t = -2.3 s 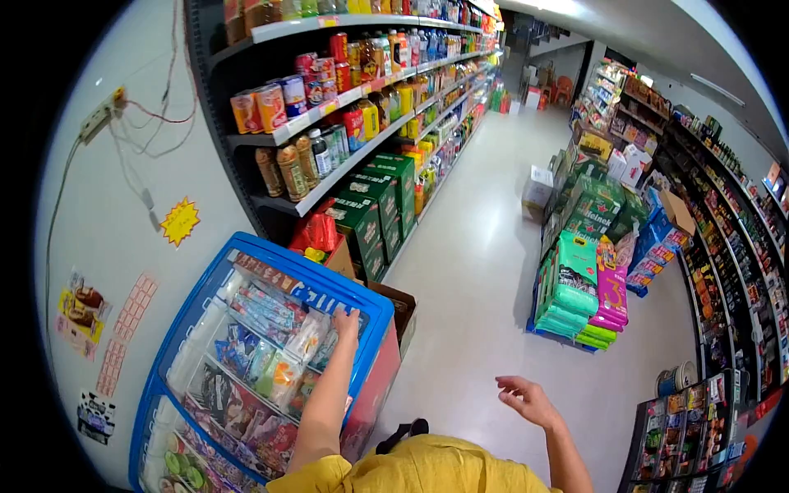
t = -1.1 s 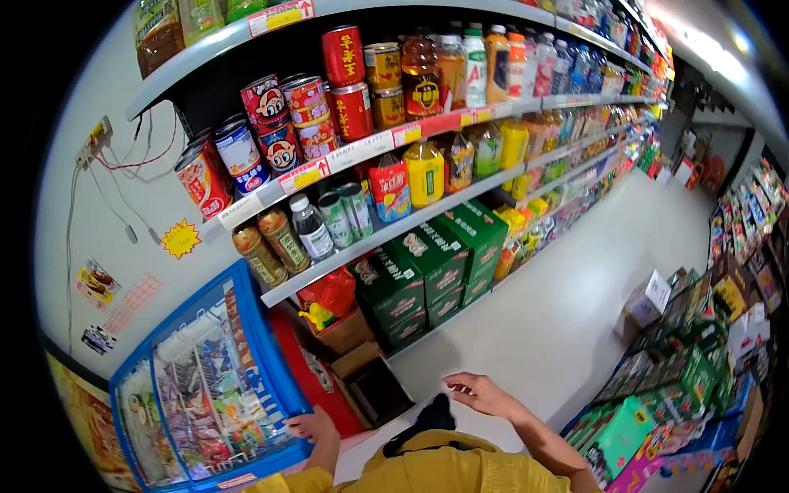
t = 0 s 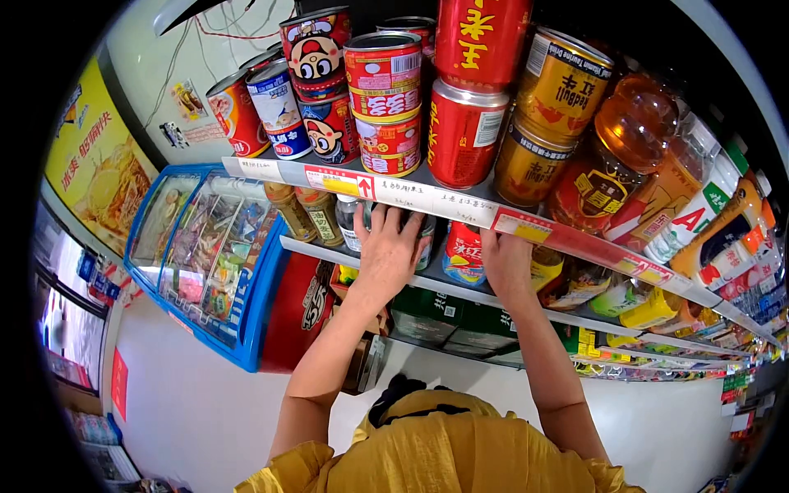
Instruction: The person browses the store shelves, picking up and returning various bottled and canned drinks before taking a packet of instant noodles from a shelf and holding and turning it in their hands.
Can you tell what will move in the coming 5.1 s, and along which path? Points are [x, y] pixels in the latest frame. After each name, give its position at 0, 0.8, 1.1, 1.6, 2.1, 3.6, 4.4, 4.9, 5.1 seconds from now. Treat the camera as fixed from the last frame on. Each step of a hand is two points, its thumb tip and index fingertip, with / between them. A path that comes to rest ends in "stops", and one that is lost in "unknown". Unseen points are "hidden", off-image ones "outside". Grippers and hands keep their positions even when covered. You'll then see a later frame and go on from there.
left hand: [421, 240]/[418, 209] [432, 243]/[418, 223] [438, 248]/[425, 227] [400, 241]/[393, 207] [398, 234]/[397, 207] [341, 226]/[327, 199] [293, 120]/[234, 86] [251, 142]/[193, 125] [251, 134]/[210, 114]
right hand: [484, 226]/[489, 222] [482, 224]/[483, 217] [480, 225]/[482, 218] [477, 226]/[483, 217] [466, 224]/[477, 214] [357, 141]/[328, 72] [320, 114]/[305, 56] [320, 204]/[293, 148] [331, 238]/[311, 189]

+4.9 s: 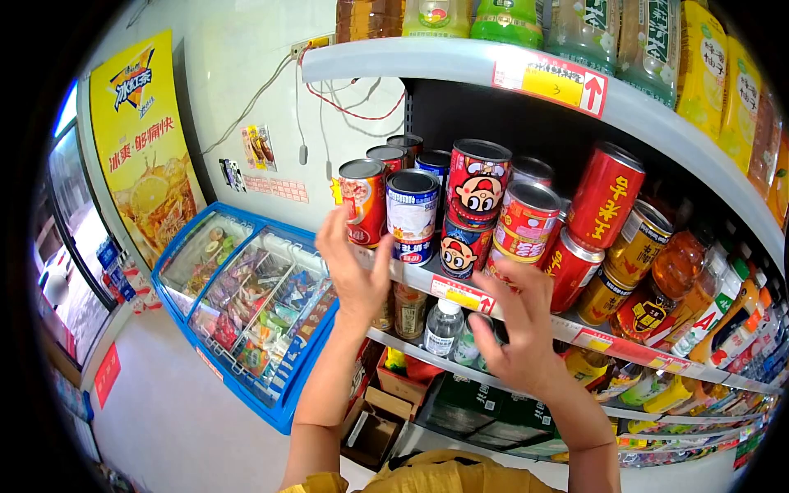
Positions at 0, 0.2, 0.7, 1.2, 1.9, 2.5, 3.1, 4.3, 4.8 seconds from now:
gold Red Bull can: [636, 242] [636, 242] [636, 242] [636, 242] [636, 242] [636, 242] [636, 242] [626, 258] [636, 246]
left hand: [387, 239]/[339, 204] [375, 226]/[334, 190] [365, 215]/[329, 183] [495, 181]/[464, 129] [499, 188]/[467, 123] [625, 217]/[605, 133] [620, 222]/[589, 128] [599, 324]/[615, 312] [596, 337]/[613, 325]
right hand: [478, 320]/[480, 276] [470, 344]/[470, 305] [498, 356]/[507, 320] [520, 361]/[532, 327] [589, 330]/[609, 294] [615, 349]/[642, 316] [630, 298]/[668, 262] [631, 218]/[642, 216] [709, 267]/[720, 246]

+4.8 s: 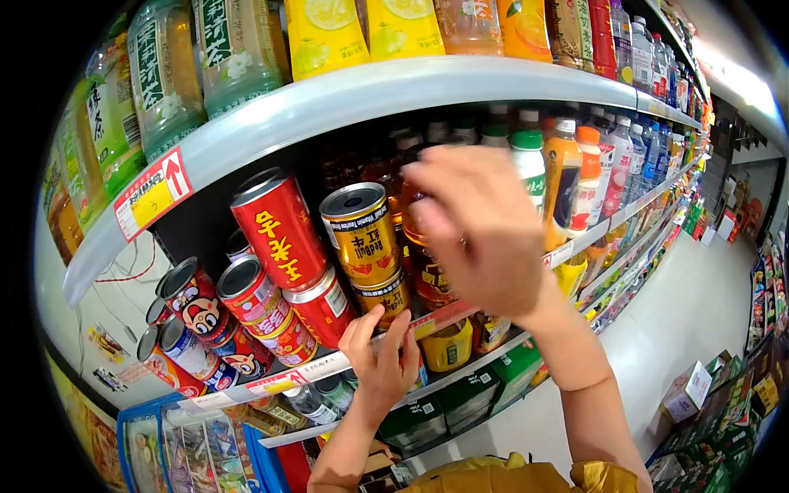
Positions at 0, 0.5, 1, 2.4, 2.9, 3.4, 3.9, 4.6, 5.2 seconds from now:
left hand: [405, 332]/[404, 317] [489, 324]/[501, 307] [525, 284]/[536, 268] [560, 278]/[571, 260] [563, 295]/[573, 278] [560, 306]/[567, 289] [563, 316]/[570, 298] [562, 316]/[566, 300] [551, 282]/[537, 261]
right hand: [426, 204]/[421, 171] [473, 168]/[475, 150] [536, 137]/[528, 117] [561, 129]/[560, 125] [586, 136]/[587, 121] [590, 137]/[581, 128] [605, 129]/[602, 118] [598, 144]/[603, 120] [571, 295]/[574, 272]

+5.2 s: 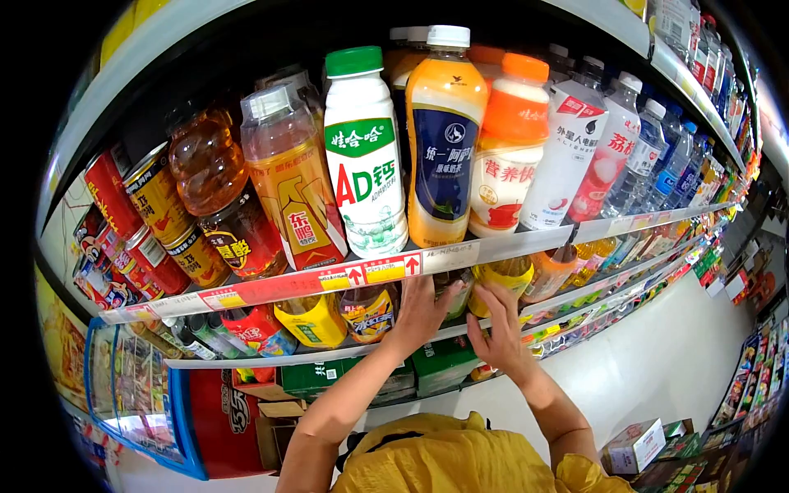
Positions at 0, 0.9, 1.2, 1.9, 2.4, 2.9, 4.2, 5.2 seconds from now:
iced tea bottle with yellow cap: [369, 312] [369, 312] [369, 312] [356, 322] [388, 359] [364, 383] [345, 358] [348, 386]
left hand: [458, 288]/[445, 254] [444, 305]/[435, 265] [384, 305]/[355, 270] [380, 352]/[336, 307] [370, 417]/[355, 331] [368, 389]/[406, 386] [392, 439]/[311, 384] [394, 451]/[330, 390]
right hand: [472, 317]/[478, 288] [458, 311]/[465, 268] [420, 332]/[423, 293] [364, 329]/[368, 307] [420, 354]/[410, 324] [378, 390]/[343, 322] [371, 403]/[389, 279] [406, 415]/[331, 320]

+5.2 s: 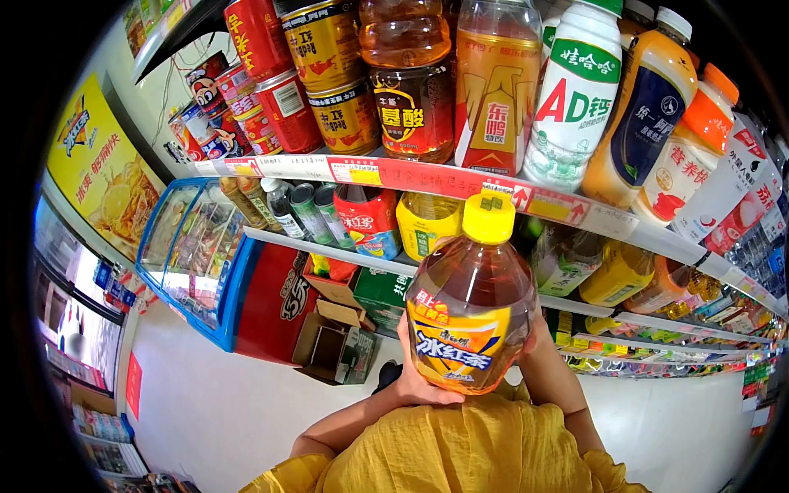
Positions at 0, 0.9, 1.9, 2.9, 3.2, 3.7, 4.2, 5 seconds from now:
iced tea bottle with yellow cap: [470, 308] [451, 307] [430, 331] [421, 334] [420, 333] [421, 334] [441, 322] [442, 305]
left hand: [456, 397]/[419, 310] [462, 367]/[397, 303] [434, 320]/[474, 341] [447, 334]/[479, 367] [445, 344]/[470, 368] [446, 339]/[472, 367] [452, 321]/[493, 340] [430, 365]/[430, 304]
right hand: [519, 363]/[474, 234] [474, 304]/[455, 258] [463, 316]/[414, 252] [453, 319]/[417, 263] [452, 317]/[416, 258] [451, 321]/[417, 263] [438, 291]/[417, 254] [438, 328]/[427, 254]

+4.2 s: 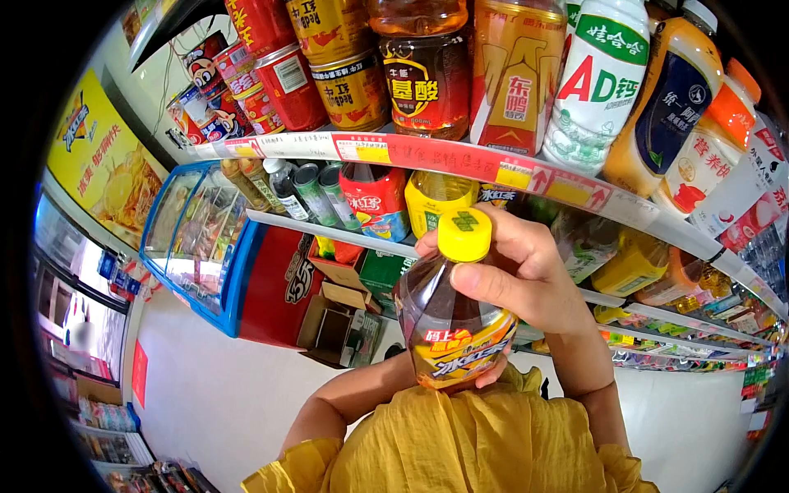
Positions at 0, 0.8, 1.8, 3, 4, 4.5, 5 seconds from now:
iced tea bottle with yellow cap: [454, 311] [454, 295] [435, 294] [443, 314] [444, 315] [453, 306] [443, 305]
left hand: [464, 309]/[506, 330] [440, 356]/[441, 290] unknown
right hand: [454, 279]/[431, 238] [455, 323]/[445, 239] [467, 334]/[452, 215] [437, 320]/[433, 245] [491, 316]/[437, 226] [486, 309]/[450, 226] [466, 311]/[446, 221]

